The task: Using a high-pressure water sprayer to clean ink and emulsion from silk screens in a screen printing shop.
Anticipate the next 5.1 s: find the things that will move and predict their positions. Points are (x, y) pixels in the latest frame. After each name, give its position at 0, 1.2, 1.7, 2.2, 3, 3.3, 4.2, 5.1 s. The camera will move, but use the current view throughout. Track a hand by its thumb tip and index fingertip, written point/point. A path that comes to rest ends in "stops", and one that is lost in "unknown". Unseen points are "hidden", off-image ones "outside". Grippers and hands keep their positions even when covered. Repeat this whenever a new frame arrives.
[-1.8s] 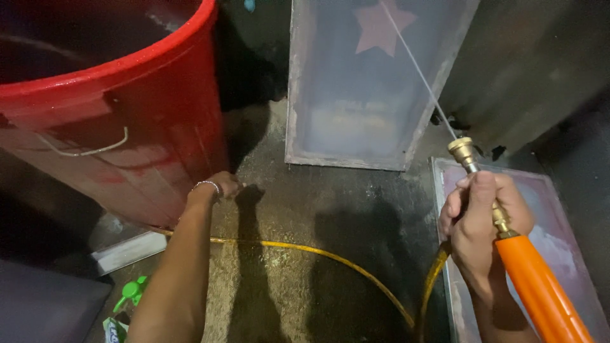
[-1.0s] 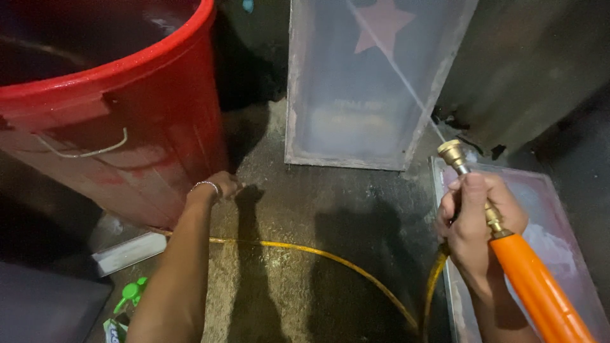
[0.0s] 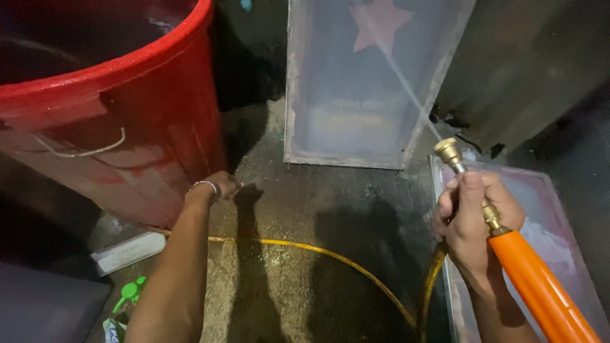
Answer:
orange-handled brass spray gun with yellow hose: (508, 245) (511, 244) (509, 248) (513, 240) (520, 240) (517, 242) (522, 238) (529, 240)
right hand: (470, 170)/(451, 190) (472, 168)/(454, 187) (477, 170)/(458, 190) (476, 166)/(456, 185) (488, 165)/(467, 180) (484, 165)/(462, 181) (481, 165)/(462, 183) (506, 164)/(482, 178)

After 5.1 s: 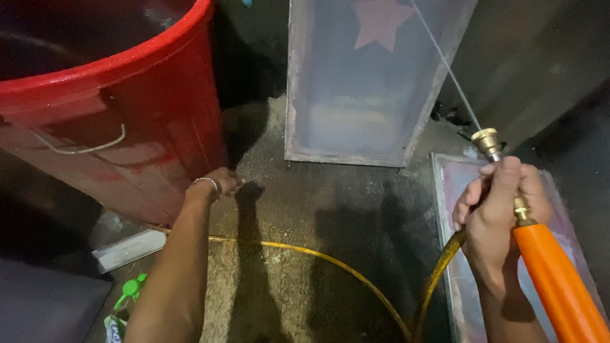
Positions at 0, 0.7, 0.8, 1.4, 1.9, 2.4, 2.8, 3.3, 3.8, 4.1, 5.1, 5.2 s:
orange-handled brass spray gun with yellow hose: (532, 236) (504, 227) (508, 228) (517, 227) (506, 222) (501, 224) (500, 218) (485, 215) (494, 217) (477, 210) (472, 219) (468, 219)
left hand: (246, 183)/(243, 190) (243, 182)/(243, 189) (242, 182)/(237, 192) (245, 181)/(243, 183) (243, 181)/(242, 180) (243, 182)/(235, 192) (243, 182)/(232, 190) (244, 181)/(239, 183) stops
right hand: (509, 159)/(485, 173) (464, 158)/(447, 179) (473, 160)/(454, 176) (496, 157)/(474, 170) (477, 157)/(458, 172) (458, 158)/(444, 178) (474, 155)/(457, 174) (441, 163)/(434, 187) (470, 155)/(452, 175) (442, 159)/(432, 182) (434, 161)/(421, 183) (428, 164)/(415, 187)

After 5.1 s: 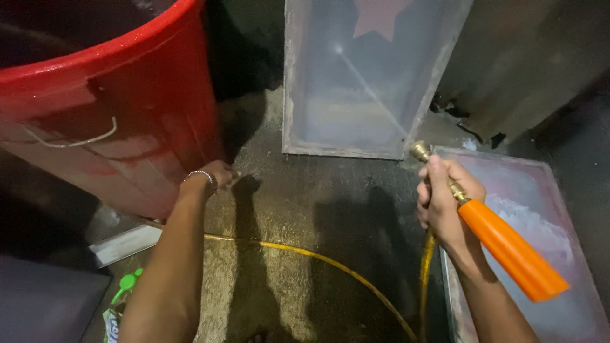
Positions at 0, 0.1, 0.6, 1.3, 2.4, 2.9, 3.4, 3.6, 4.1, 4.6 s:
orange-handled brass spray gun with yellow hose: (473, 212) (468, 211) (506, 210) (514, 227) (492, 197) (486, 195) (466, 201) (447, 203) (446, 208) (438, 207)
right hand: (435, 153)/(421, 175) (429, 156)/(415, 180) (484, 146)/(464, 163) (484, 159)/(466, 172) (458, 147)/(444, 166) (457, 149)/(443, 168) (432, 156)/(423, 172) (410, 163)/(402, 183) (405, 170)/(399, 189) (390, 178)/(385, 196)

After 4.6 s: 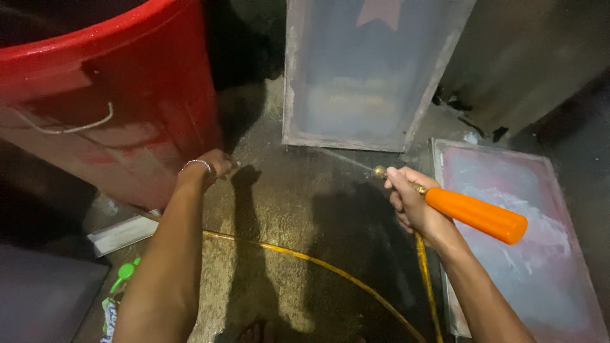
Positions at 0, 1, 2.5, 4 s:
orange-handled brass spray gun with yellow hose: (438, 198) (450, 197) (476, 200) (456, 279)
left hand: (231, 166)/(233, 164) (231, 165)/(233, 160) (233, 169)/(233, 168) (160, 216)/(163, 213)
right hand: (390, 169)/(385, 187) (404, 160)/(397, 181) (443, 147)/(426, 164) (418, 253)/(403, 245)

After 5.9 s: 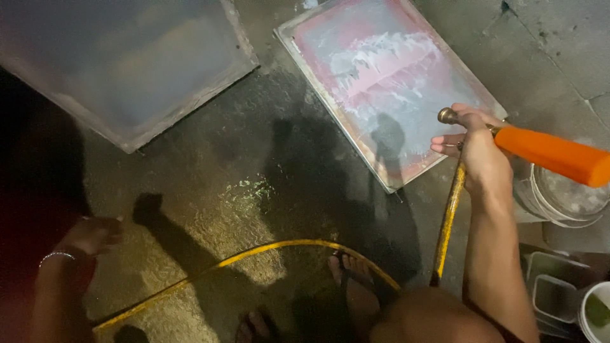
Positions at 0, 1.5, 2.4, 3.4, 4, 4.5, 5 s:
orange-handled brass spray gun with yellow hose: (508, 139) (509, 141) (519, 143) (538, 146) (550, 153) (579, 144) (605, 137)
pink-stained silk screen with white smears: (389, 78) (389, 78) (389, 78) (389, 78) (389, 78) (389, 78) (385, 45)
left hand: (120, 238)/(129, 226) (118, 244)/(126, 227) (114, 228)/(126, 215) (105, 222)/(117, 221) (139, 215)/(136, 218) (349, 207)/(360, 196) (386, 216)/(395, 207)
right hand: (465, 115)/(448, 108) (474, 110)/(463, 101) (483, 112)/(470, 102) (506, 108)/(501, 102) (513, 123)/(495, 111) (541, 103)/(521, 90) (562, 92)/(544, 79)

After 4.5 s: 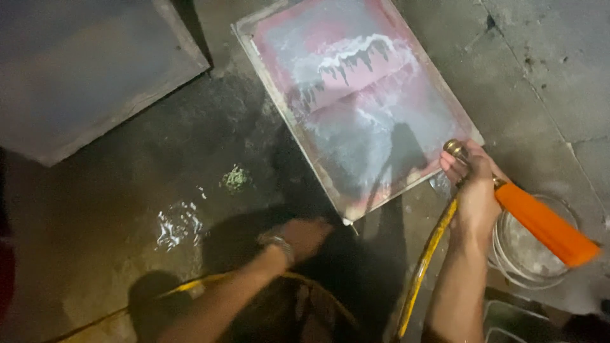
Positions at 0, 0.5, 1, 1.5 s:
orange-handled brass spray gun with yellow hose: (509, 196) (533, 191) (544, 196) (584, 201)
pink-stained silk screen with white smears: (355, 95) (354, 86) (339, 68) (337, 16)
left hand: (315, 240)/(327, 229) (356, 247)/(366, 238) (346, 217)/(342, 217) (321, 116)/(333, 106)
right hand: (474, 156)/(460, 141) (493, 146)/(480, 131) (501, 145)/(482, 133) (536, 139)/(514, 129)

